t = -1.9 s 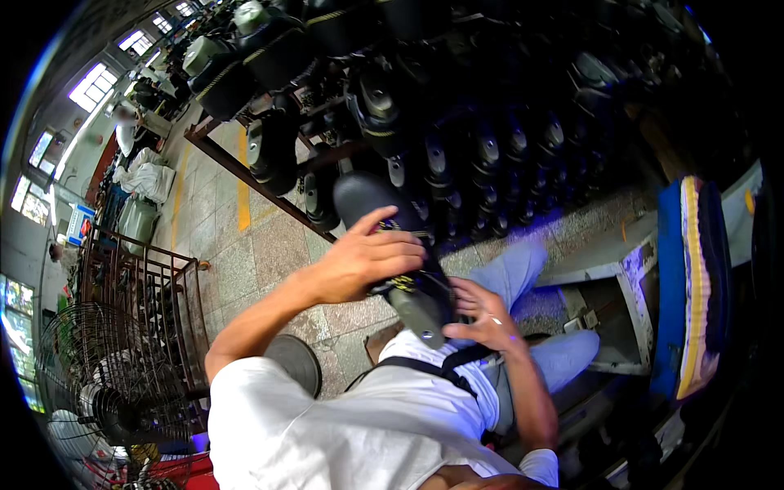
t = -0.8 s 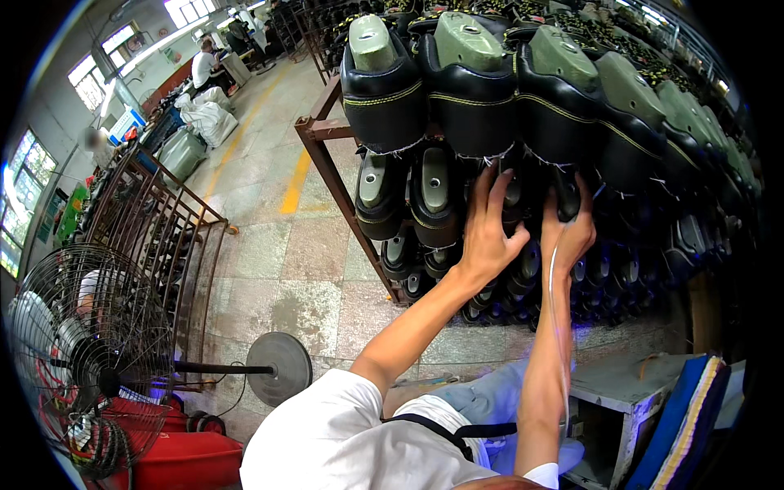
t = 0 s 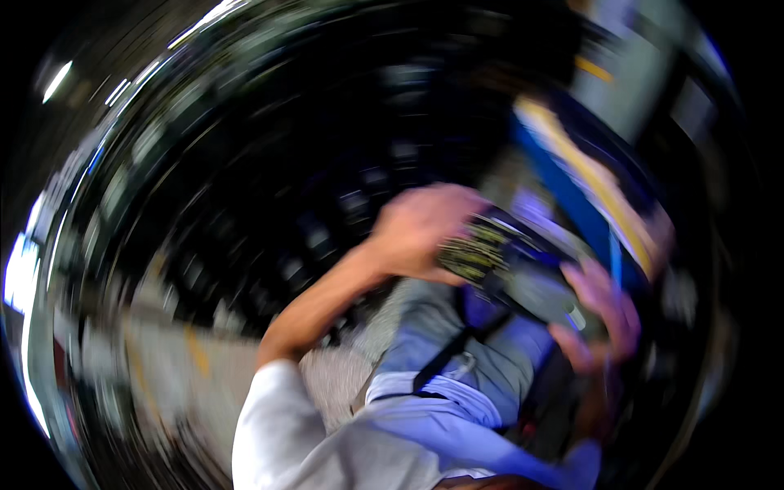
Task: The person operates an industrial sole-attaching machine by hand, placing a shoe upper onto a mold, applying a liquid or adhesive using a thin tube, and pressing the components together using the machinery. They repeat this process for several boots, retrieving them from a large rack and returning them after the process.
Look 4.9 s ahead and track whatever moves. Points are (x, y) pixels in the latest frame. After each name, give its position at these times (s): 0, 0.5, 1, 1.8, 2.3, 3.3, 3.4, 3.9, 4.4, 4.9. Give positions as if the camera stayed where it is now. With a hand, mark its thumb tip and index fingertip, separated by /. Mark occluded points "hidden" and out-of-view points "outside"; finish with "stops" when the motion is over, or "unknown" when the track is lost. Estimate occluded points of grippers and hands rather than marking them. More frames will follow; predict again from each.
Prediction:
black boot upper on green last: (512, 269) (603, 110) (623, 130) (609, 126) (605, 122) (626, 131) (623, 132) (611, 127) stops
blue-tipped applicator with thin clear tube: (616, 263) (668, 190) hidden hidden hidden hidden hidden hidden hidden hidden
black rubber sole: (606, 165) (613, 164) (602, 161) (594, 157) (589, 152) (610, 161) (608, 162) (594, 154) stops
left hand: (464, 273)/(478, 209) (545, 122)/(543, 63) (571, 134)/(574, 91) (544, 106)/(552, 79) (539, 105)/(550, 80) (581, 135)/(581, 90) (581, 137)/(581, 91) (542, 70)/(545, 65) (542, 100)/(543, 74) (536, 100)/(542, 75)
right hand: (554, 325)/(579, 286) (630, 198)/(651, 173) (639, 194)/(655, 165) (641, 193)/(656, 169) (639, 191)/(652, 166) (641, 194)/(655, 168) (640, 195)/(654, 167) (642, 195)/(654, 170) (643, 195)/(659, 174) (651, 184)/(654, 172)

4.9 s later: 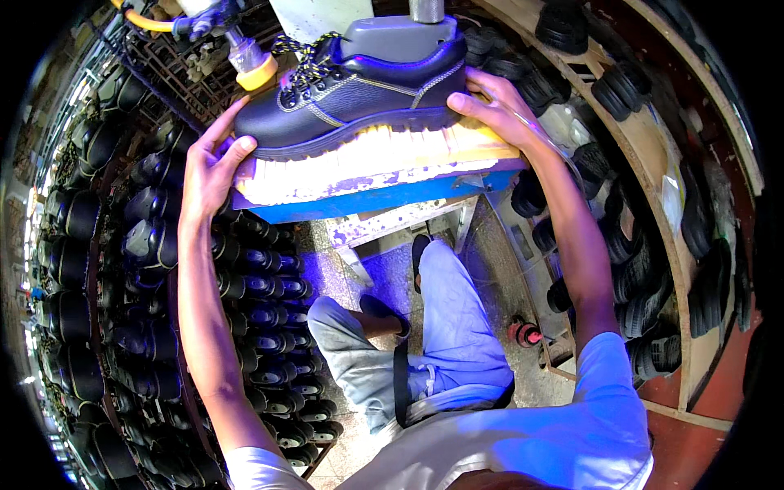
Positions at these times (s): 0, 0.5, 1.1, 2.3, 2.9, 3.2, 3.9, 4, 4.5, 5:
black boot upper on green last: (355, 83) (350, 93) (381, 202) (334, 149) (370, 92) (376, 143) (407, 123) (400, 123) (397, 89) (378, 104)
blue-tipped applicator with thin clear tube: hidden hidden (493, 240) (368, 150) (451, 149) (416, 178) (403, 142) (426, 140) (501, 155) (551, 185)
blue turntable with yellow padding: (374, 174) (375, 179) (395, 231) (366, 184) (372, 173) (393, 212) (394, 171) (399, 174) (389, 172) (380, 181)
black rubber sole: (361, 129) (362, 133) (386, 233) (334, 161) (363, 124) (383, 181) (391, 132) (393, 131) (393, 127) (369, 154)
left hand: (255, 139)/(245, 101) (260, 158)/(247, 108) (461, 282)/(471, 267) (310, 213)/(261, 219) (292, 165)/(267, 157) (368, 268)/(360, 251) (257, 202)/(256, 180) (255, 204)/(254, 180) (240, 160)/(252, 144) (258, 115)/(272, 110)
right hand: (447, 100)/(444, 77) (472, 108)/(471, 66) (531, 274)/(500, 239) (391, 154)/(365, 149) (477, 178)/(464, 163) (451, 206)/(430, 191) (423, 161)/(408, 143) (444, 161)/(428, 144) (521, 186)/(511, 172) (569, 214)/(561, 201)

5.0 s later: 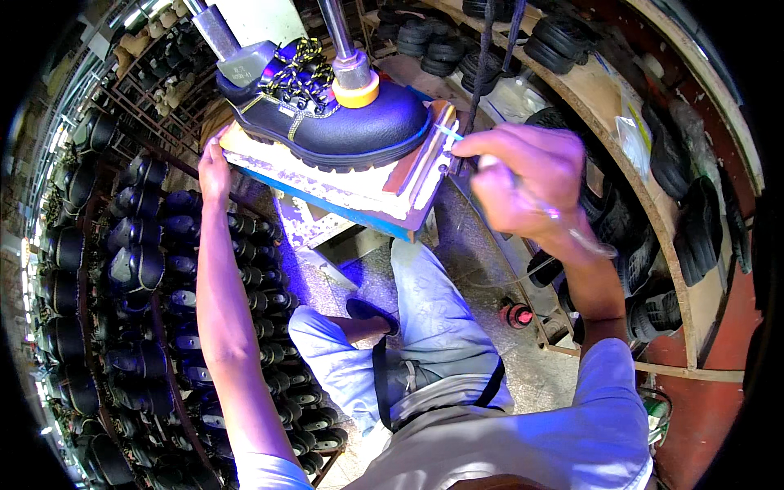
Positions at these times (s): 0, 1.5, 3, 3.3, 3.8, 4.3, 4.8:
black boot upper on green last: (321, 108) (221, 154) (179, 413) hidden hidden hidden hidden
black boot upper on green last: hidden hidden (144, 330) (247, 290) (318, 261) (270, 88) (289, 85)
blue-tipped applicator with thin clear tube: (458, 138) hidden (145, 303) (176, 273) (396, 130) (387, 60) hidden
blue turntable with yellow padding: (337, 181) (281, 175) stops
black rubber sole: (321, 157) hidden (269, 121) (269, 121) (269, 121) (301, 122) (301, 126)
left hand: (214, 136)/(227, 130) (336, 129)/(279, 71) (143, 358)/(130, 372) (164, 358)/(130, 372) (287, 297)/(219, 240) (232, 162)/(198, 113) (249, 154)/(226, 111)
right hand: (487, 164)/(472, 151) (372, 74)/(387, 31) (151, 339)/(141, 317) (266, 275)/(263, 243) (398, 278)/(366, 180) (360, 119)/(356, 70) (361, 112)/(358, 67)

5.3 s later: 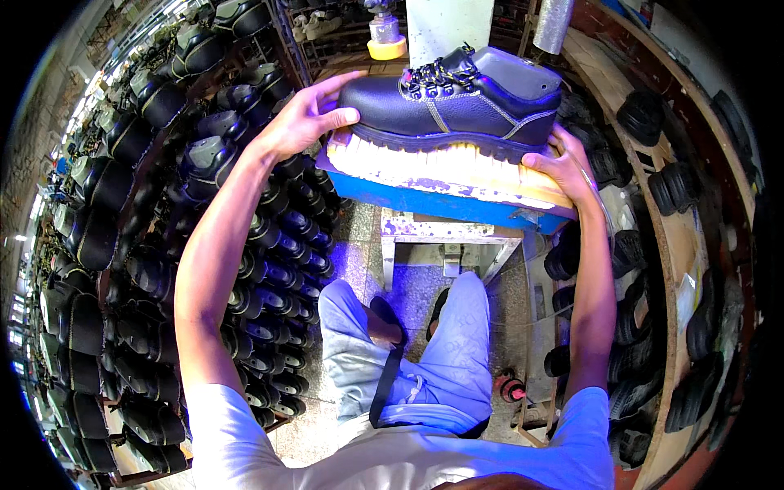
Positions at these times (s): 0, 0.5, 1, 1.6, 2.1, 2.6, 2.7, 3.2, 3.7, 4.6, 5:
black boot upper on green last: (453, 100) (453, 105) (475, 102) (462, 103) (455, 104) (458, 99) (460, 98) (463, 102) (451, 110) (483, 203) (483, 203)
blue-tipped applicator with thin clear tube: hidden hidden hidden hidden hidden hidden hidden hidden hidden (547, 264) (508, 246)
blue turntable with yellow padding: (447, 184) (444, 183) (452, 181) (452, 182) (446, 181) (448, 181) (453, 181) (456, 184) (448, 187) (469, 238) (459, 239)
black rubber sole: (447, 142) (443, 143) (466, 140) (453, 141) (445, 143) (448, 139) (451, 138) (455, 141) (445, 145) (481, 223) (481, 223)
left hand: (360, 117)/(365, 77) (353, 133)/(368, 74) (415, 143)/(400, 85) (384, 112)/(375, 75) (359, 121)/(365, 81) (364, 112)/(367, 76) (364, 109)/(365, 74) (360, 111)/(366, 74) (357, 122)/(360, 86) (535, 311)/(542, 284) (518, 314)/(530, 288)
right hand: (520, 157)/(533, 117) (523, 157)/(530, 121) (517, 156)/(527, 116) (529, 150)/(533, 117) (530, 144)/(534, 119) (531, 143)/(530, 122) (531, 143)/(530, 119) (527, 148)/(527, 125) (566, 167)/(573, 135) (571, 292)/(559, 273) (541, 274)/(526, 255)

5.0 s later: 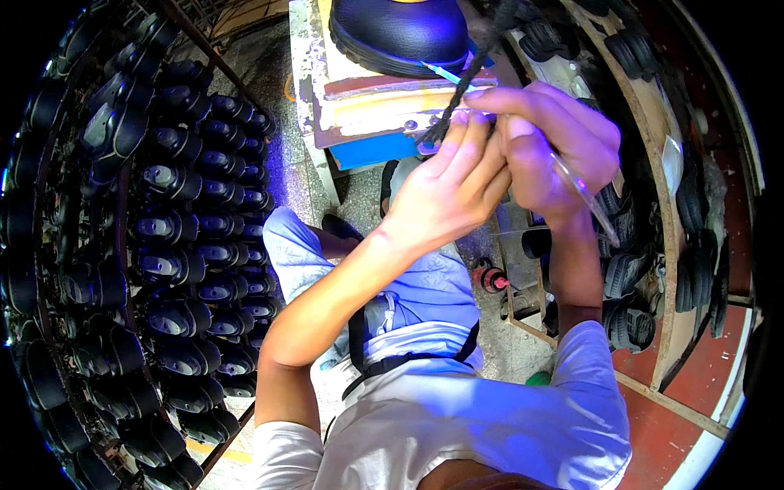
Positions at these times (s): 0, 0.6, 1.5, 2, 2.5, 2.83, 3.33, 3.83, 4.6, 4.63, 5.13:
black boot upper on green last: (398, 31) (283, 40) (403, 15) (402, 7) (402, 2) outside (382, 4) outside outside outside (173, 228)
blue-tipped applicator with thin clear tube: (456, 81) (315, 44) (434, 42) (369, 19) (468, 20) (524, 43) (583, 72) (465, 17) outside outside outside
blue turntable with yellow padding: (390, 108) (337, 78) (410, 88) (374, 65) (391, 64) (381, 75) (355, 81) (347, 68) (367, 51) stops
black rubber sole: (392, 66) (286, 50) (400, 37) (371, 17) (402, 13) (393, 31) (360, 48) (406, 9) outside outside outside
left hand: (487, 184)/(495, 149) (310, 113)/(259, 109) (401, 138)/(388, 111) (214, 90)/(234, 63) (220, 66)/(230, 48) (224, 32)/(240, 24) (244, 4)/(264, 1) (306, 149)/(298, 130) outside outside (216, 266)/(186, 208)
right hand: (513, 109)/(484, 90) (361, 58)/(333, 47) (455, 80)/(446, 56) (391, 35)/(375, 16) (481, 48)/(475, 29) (543, 74)/(534, 56) (601, 99)/(592, 88) (412, 61)/(428, 27) (414, 19)/outside (410, 20)/outside (403, 24)/outside

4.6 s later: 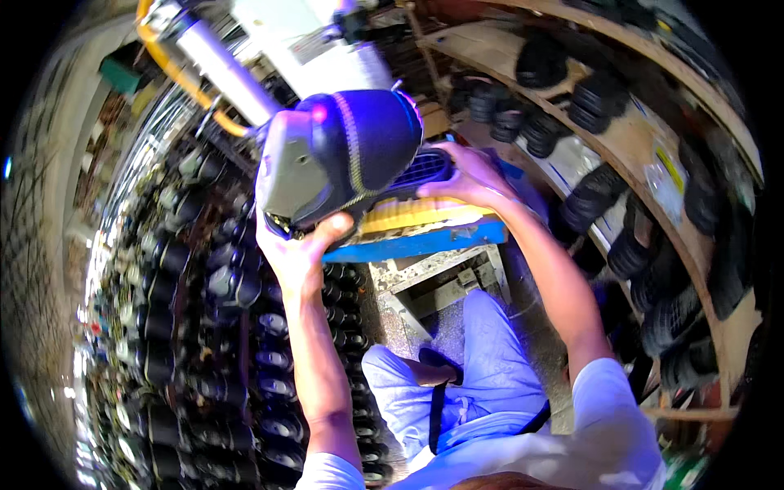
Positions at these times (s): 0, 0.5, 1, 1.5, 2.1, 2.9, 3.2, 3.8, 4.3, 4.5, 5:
black boot upper on green last: (337, 159) (307, 343) (286, 403) (204, 382) hidden hidden hidden hidden hidden hidden hidden
black boot upper on green last: hidden (232, 283) (232, 283) (232, 283) (246, 254) (416, 338) (416, 288) (378, 162) (388, 151) (389, 151) (380, 160)
blue-tipped applicator with thin clear tube: (419, 180) (398, 176) (319, 373) (209, 321) (277, 314) (457, 283) (462, 197) hidden hidden hidden hidden
black rubber sole: (419, 171) (374, 183) (374, 183) (374, 183) (374, 183) (374, 183) (374, 183) (398, 190) (397, 184) (401, 186) (387, 195)
left hand: (354, 219)/(297, 170) (323, 378)/(301, 342) (299, 415)/(275, 377) (229, 368)/(208, 358) (244, 269)/(227, 268) (392, 368)/(351, 321) (379, 320)/(333, 270) (340, 217)/(308, 169) (354, 205)/(329, 158) (356, 211)/(330, 166) (311, 198)/(308, 173)
right hand: (422, 194)/(432, 151) (400, 226)/(392, 182) (332, 409)/(312, 414) (220, 343)/(210, 340) (241, 252)/(246, 234) (456, 349)/(452, 300) (465, 305)/(451, 224) (438, 185)/(432, 143) (443, 183)/(438, 140) (446, 181)/(442, 138) (448, 175)/(447, 138)

